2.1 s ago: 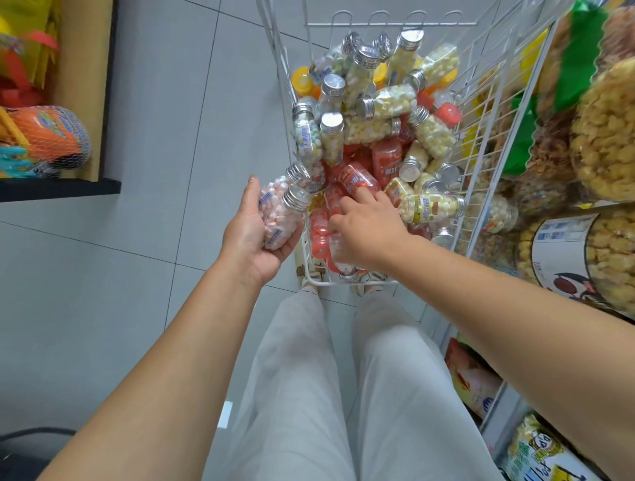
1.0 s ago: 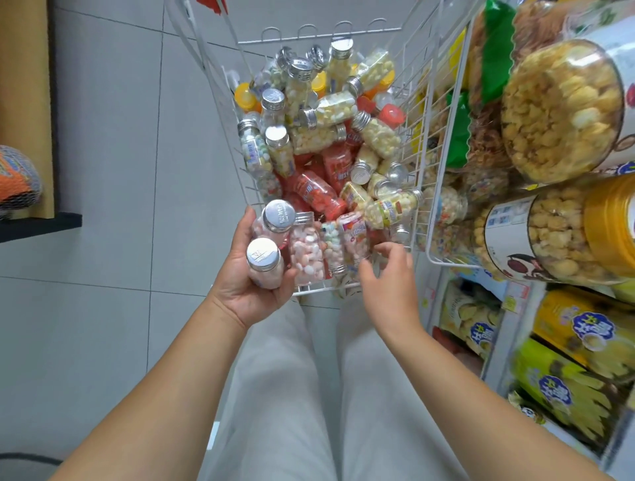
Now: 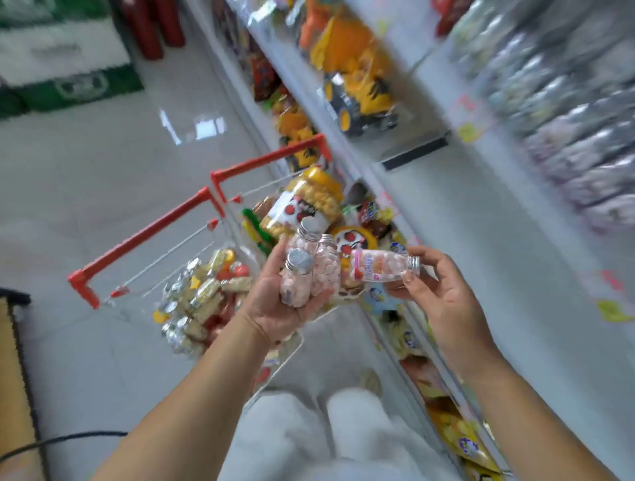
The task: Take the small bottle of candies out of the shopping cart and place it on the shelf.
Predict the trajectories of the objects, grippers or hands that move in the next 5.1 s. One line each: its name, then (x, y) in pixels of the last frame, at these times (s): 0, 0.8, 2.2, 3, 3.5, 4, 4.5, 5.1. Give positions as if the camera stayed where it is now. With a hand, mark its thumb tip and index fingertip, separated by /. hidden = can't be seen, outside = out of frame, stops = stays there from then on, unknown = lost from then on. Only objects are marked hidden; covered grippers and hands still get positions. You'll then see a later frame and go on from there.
small pink candy bottle: (296, 280) (552, 217) (516, 221) (574, 277) (545, 267) (532, 257) (508, 255) (490, 245)
small pink candy bottle: (305, 241) (591, 170) (547, 179) outside outside outside outside outside
small pink candy bottle: (325, 266) (609, 213) (562, 222) (623, 289) (591, 266) (577, 254) (549, 250) (532, 237)
small pink candy bottle: (382, 266) outside outside hidden hidden hidden hidden hidden
left hand: (305, 233)/(341, 251) (573, 167)/(620, 200) (537, 174)/(567, 203) (604, 220)/(620, 262) (579, 227)/(589, 252) (561, 218)/(575, 238) (534, 215)/(547, 230) (509, 204)/(529, 218)
right hand: (411, 273)/(412, 250) outside outside outside outside outside outside outside

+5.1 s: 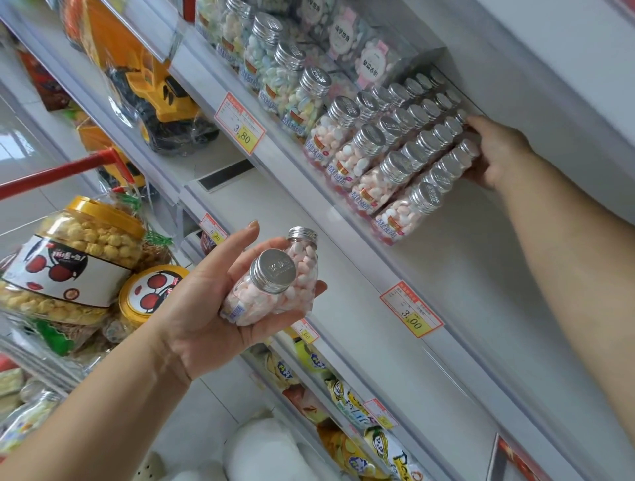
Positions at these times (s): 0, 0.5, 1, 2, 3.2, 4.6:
small pink candy bottle: (258, 288) (287, 278) (309, 314) (334, 305) (308, 284) (481, 181)
small pink candy bottle: (300, 270) (328, 258) (365, 275) (477, 234) (473, 144) hidden
left hand: (264, 231)/(303, 243) (306, 242)/(333, 238) (334, 284)/(355, 285) (349, 277)/(362, 284) (321, 254)/(334, 255) (334, 213)/(351, 219)
right hand: (458, 114)/(455, 129) (491, 147)/(478, 145) (379, 259)/(365, 222) (497, 231)/(498, 205) (507, 141)/(492, 153) (497, 156)/(500, 154)

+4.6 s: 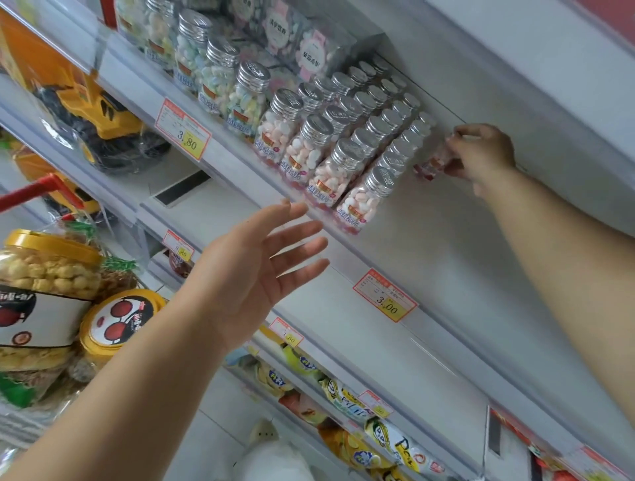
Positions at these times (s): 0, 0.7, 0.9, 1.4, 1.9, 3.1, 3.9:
small pink candy bottle: (437, 160) (426, 121) (425, 122) hidden hidden hidden hidden
small pink candy bottle: hidden hidden hidden hidden hidden (21, 479) (57, 477)
left hand: (291, 208)/(311, 212) (267, 213)/(284, 209) (263, 207)/(275, 205) (224, 212)/(248, 216) outside outside outside
right hand: (447, 133)/(450, 131) (422, 98)/(424, 105) (420, 93)/(417, 104) (447, 106)/(441, 111) (10, 448)/outside outside outside/(68, 465)

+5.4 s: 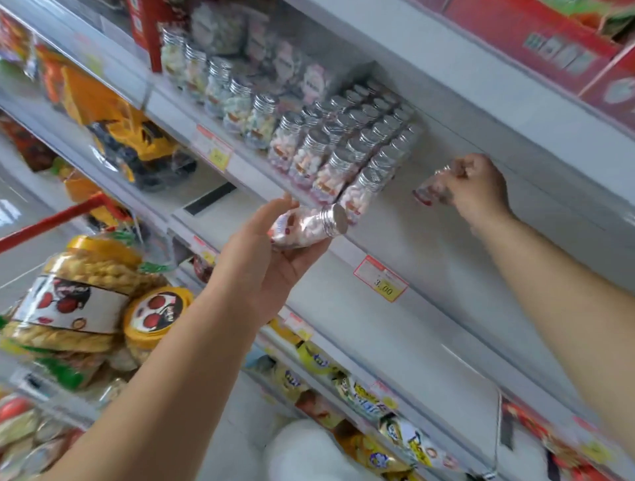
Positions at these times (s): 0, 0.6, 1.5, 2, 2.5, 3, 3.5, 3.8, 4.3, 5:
small pink candy bottle: (306, 226) (282, 218) (364, 239) (386, 214) stops
small pink candy bottle: (437, 185) (423, 141) hidden hidden hidden hidden hidden hidden hidden hidden
small yellow candy bottle: (57, 476) (57, 476) (57, 476) (57, 476) (57, 476) (57, 476) (57, 476) (57, 477) (69, 474) outside
left hand: (297, 201)/(303, 210) (272, 209)/(283, 203) (345, 231)/(357, 226) (328, 212)/(343, 217) (259, 235)/(285, 242) outside outside outside outside outside
right hand: (438, 173)/(450, 179) (422, 127)/(421, 134) (382, 221)/(383, 204) (379, 218)/(387, 183) (402, 214)/(408, 192) (63, 453)/(57, 440) outside/(9, 467) outside/(20, 475) outside (29, 456)/(44, 439)

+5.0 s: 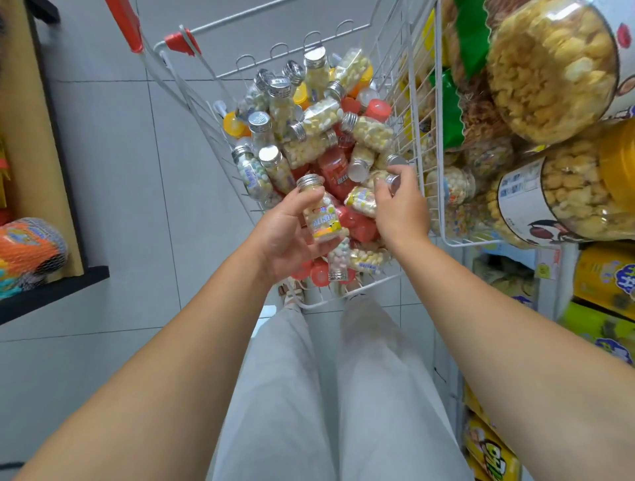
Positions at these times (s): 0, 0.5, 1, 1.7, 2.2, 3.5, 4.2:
small yellow candy bottle: (319, 209) (394, 194) outside outside outside outside outside
small yellow candy bottle: (382, 182) (599, 202) hidden hidden hidden hidden hidden
small yellow candy bottle: (365, 201) (568, 279) hidden hidden hidden hidden hidden
left hand: (329, 195)/(328, 194) (582, 223)/(519, 203) unknown
right hand: (381, 178)/(389, 170) outside unknown

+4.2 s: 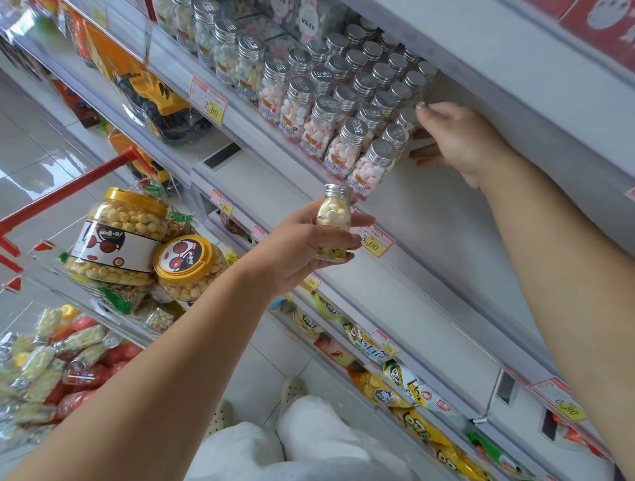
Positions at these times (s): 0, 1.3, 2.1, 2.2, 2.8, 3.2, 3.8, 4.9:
small yellow candy bottle: (333, 222) (421, 117) hidden hidden hidden hidden hidden hidden
small yellow candy bottle: hidden hidden hidden outside (59, 345) (35, 358) outside outside
small yellow candy bottle: hidden hidden hidden outside (3, 379) (10, 382) outside outside
small yellow candy bottle: (37, 362) (37, 362) (37, 362) (37, 362) (37, 362) (37, 362) (33, 371) (9, 381)
small yellow candy bottle: (47, 381) (47, 381) (47, 381) (47, 381) (47, 381) (47, 381) (48, 382) (45, 353)
left hand: (356, 245)/(362, 209) (348, 208)/(356, 201) outside outside (9, 409)/(18, 404) (32, 386)/(55, 381) outside/(6, 405) outside
right hand: (418, 104)/(408, 120) (426, 95)/(419, 104) (64, 322)/(50, 316) (54, 353)/(46, 349) (66, 372)/(71, 338) (53, 372)/(53, 353) (41, 372)/(24, 366) (9, 378)/(19, 366)

